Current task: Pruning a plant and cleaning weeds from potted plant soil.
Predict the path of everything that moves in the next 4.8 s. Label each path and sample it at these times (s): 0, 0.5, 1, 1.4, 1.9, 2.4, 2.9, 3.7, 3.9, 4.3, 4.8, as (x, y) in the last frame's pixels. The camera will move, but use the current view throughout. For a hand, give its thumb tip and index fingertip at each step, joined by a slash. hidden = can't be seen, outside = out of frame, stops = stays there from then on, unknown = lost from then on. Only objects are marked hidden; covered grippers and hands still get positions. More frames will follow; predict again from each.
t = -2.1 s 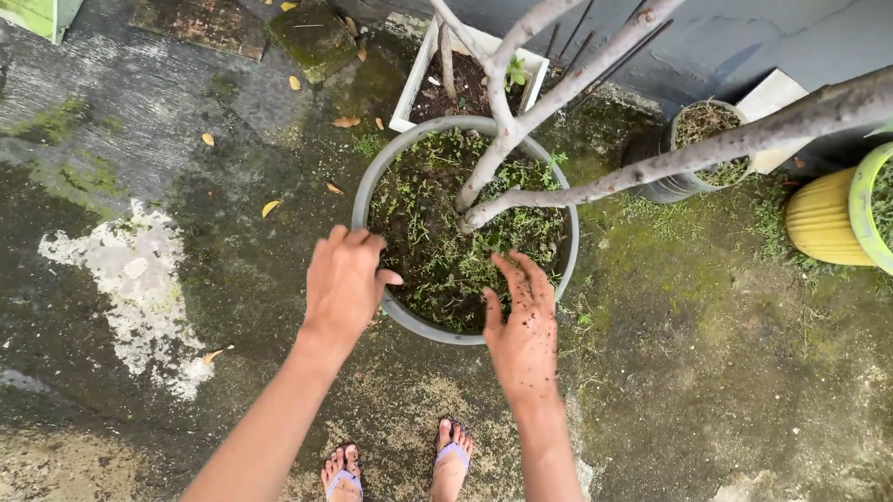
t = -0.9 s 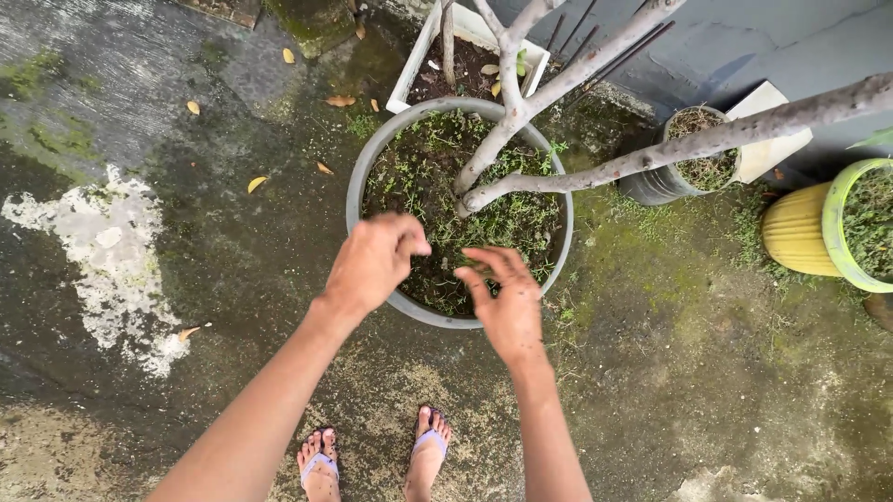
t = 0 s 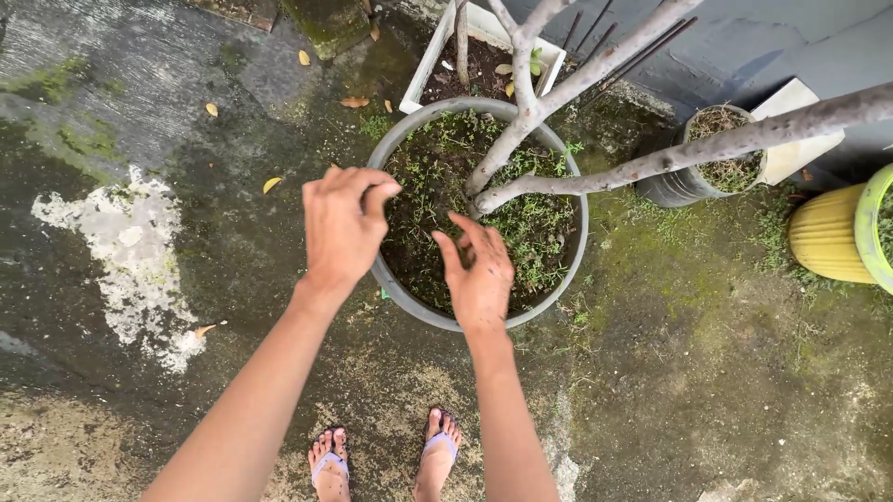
left hand: (391, 187)/(398, 187) (438, 191)/(429, 158) (415, 187)/(413, 165) (422, 182)/(422, 184) (457, 225)/(455, 209) (432, 254)/(440, 219) (438, 285)/(454, 293) (460, 315)/(466, 288) (477, 299)/(470, 269) (472, 264)/(458, 255) (466, 260)/(456, 256)
right hand: (440, 239)/(449, 220) (462, 243)/(465, 240) (429, 188)/(450, 160) (448, 247)/(451, 239) (473, 248)/(513, 230) (473, 287)/(468, 276) (527, 220)/(524, 211) (510, 212)/(511, 196) (512, 235)/(505, 230) (521, 190)/(530, 162) (519, 222)/(526, 199)

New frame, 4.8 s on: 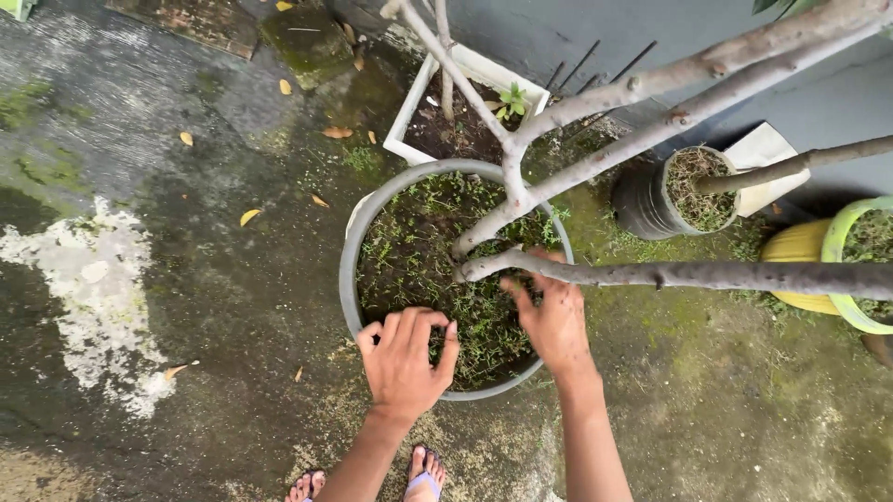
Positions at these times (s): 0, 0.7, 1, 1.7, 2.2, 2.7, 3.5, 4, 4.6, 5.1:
right hand: (504, 282)/(512, 259) (561, 292)/(564, 289) (482, 344)/(475, 335) (567, 277)/(571, 268) (552, 256)/(548, 254) (562, 226)/(554, 218) (516, 205)/(510, 181) (539, 237)/(533, 228) (474, 206)/(479, 179) (462, 188)/(473, 179)

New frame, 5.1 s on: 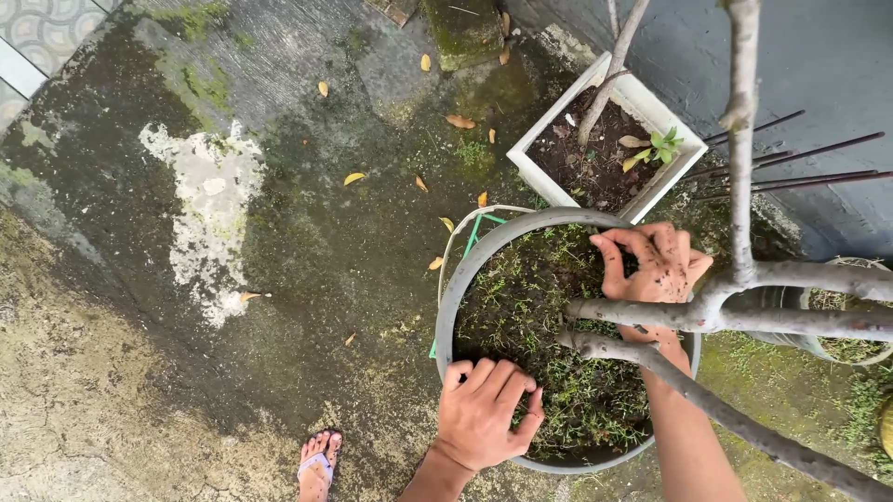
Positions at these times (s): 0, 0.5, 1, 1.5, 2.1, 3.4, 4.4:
left hand: (535, 391)/(523, 391) (537, 392)/(524, 390) (537, 393)/(524, 391) (536, 391)/(525, 392) (524, 414)/(520, 392) (461, 383)/(491, 380) (542, 440)/(552, 444)
right hand: (594, 243)/(610, 238) (562, 241)/(586, 232) (618, 251)/(630, 247) (608, 256)/(622, 254) (523, 335)/(538, 303) (499, 428)/(498, 407) (640, 447)/(640, 424)

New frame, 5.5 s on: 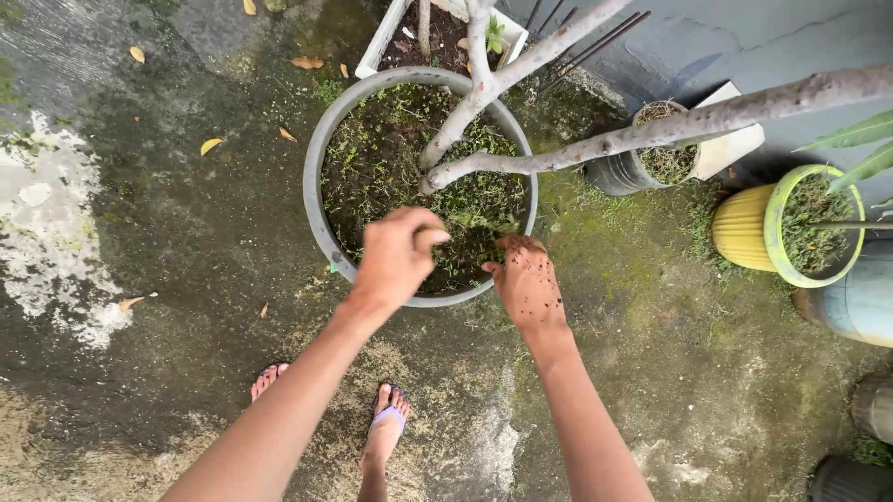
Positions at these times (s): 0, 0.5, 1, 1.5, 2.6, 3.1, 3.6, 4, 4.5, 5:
bunch of small green weeds: hidden hidden hidden hidden (421, 272) (413, 254) (415, 216) (437, 238) stops
left hand: (433, 240)/(445, 237) (388, 268)/(396, 252) (390, 279)/(415, 273) (375, 250)/(388, 238) (382, 236)/(387, 233) (365, 218)/(368, 209) (389, 236)/(402, 233) (391, 260)/(384, 185) (383, 281)/(404, 263) (423, 279)/(428, 247)
right hand: (494, 264)/(504, 242) (452, 279)/(452, 259) (474, 241)/(474, 232) (412, 263)/(417, 244) (428, 287)/(405, 279) (393, 264)/(385, 249) (423, 243)/(420, 232) (473, 251)/(490, 207) (452, 247)/(450, 228) (488, 158)/(483, 149)

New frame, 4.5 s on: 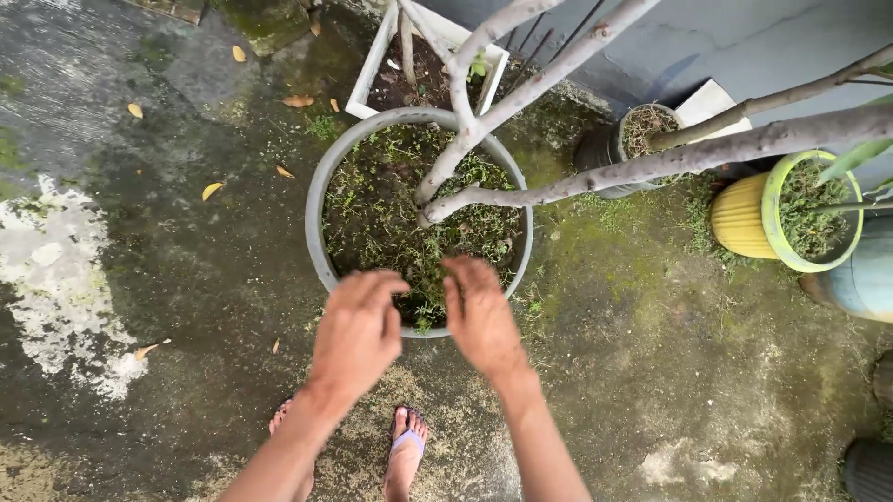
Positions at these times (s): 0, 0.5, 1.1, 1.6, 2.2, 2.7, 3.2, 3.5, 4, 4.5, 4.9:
bunch of small green weeds: (430, 286) (430, 286) (425, 280) (411, 268) (380, 267) (284, 301) (304, 312) (312, 327) (305, 341) (306, 355) (317, 356)
left hand: (387, 314)/(406, 295) (426, 310)/(428, 278) (399, 295)/(415, 283) (387, 298)/(400, 260) (347, 245)/(403, 244) (290, 265)/(285, 292) (311, 271)/(307, 298) (324, 287)/(321, 314) (319, 295)/(317, 324) (319, 304)/(320, 334) (325, 307)/(327, 337)
right hand: (451, 276)/(448, 257) (479, 185)/(473, 176) (478, 215)/(460, 184) (395, 297)/(416, 246) (387, 288)/(387, 266) (442, 295)/(457, 253) (501, 284)/(492, 277) (499, 288)/(508, 263) (515, 275)/(508, 274) (489, 282)/(487, 275) (498, 260)/(508, 244)

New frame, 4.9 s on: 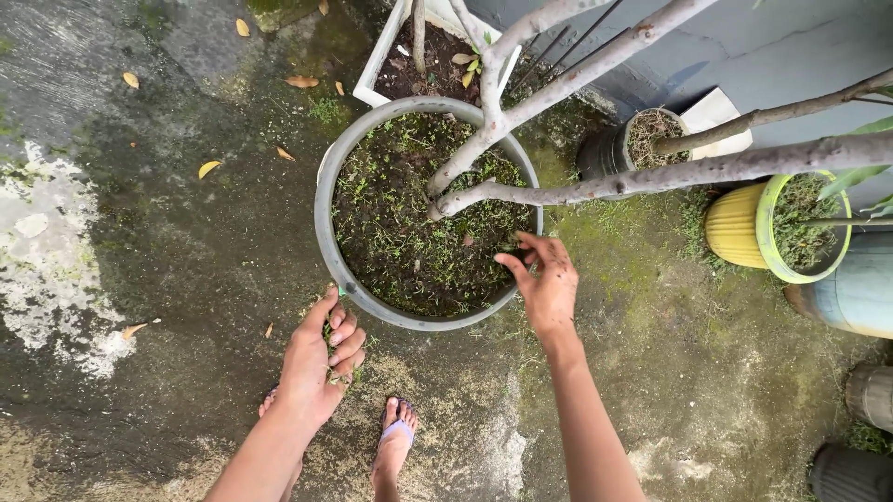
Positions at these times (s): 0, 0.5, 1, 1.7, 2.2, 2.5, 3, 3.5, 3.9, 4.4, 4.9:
bunch of small green weeds: (332, 346) (330, 350) (333, 353) (380, 318) (330, 334) (332, 330) (334, 334) (336, 353) (343, 357) (367, 351) (367, 343)
left hand: (332, 294)/(334, 325) (332, 300)/(334, 329) (336, 303)/(337, 331) (374, 284)/(399, 293) (319, 294)/(331, 301) (320, 294)/(333, 298) (337, 299)/(345, 311) (337, 303)/(329, 324) (344, 310)/(338, 329) (364, 303)/(370, 319) (368, 301)/(368, 314)
right hand: (505, 254)/(516, 239) (527, 233)/(533, 229) (480, 233)/(489, 219) (391, 351)/(387, 329) (385, 264)/(377, 239) (408, 265)/(401, 251) (355, 363)/(333, 348) (417, 296)/(425, 268) (421, 294)/(433, 289) (391, 322)/(414, 306) (441, 239)/(438, 227)

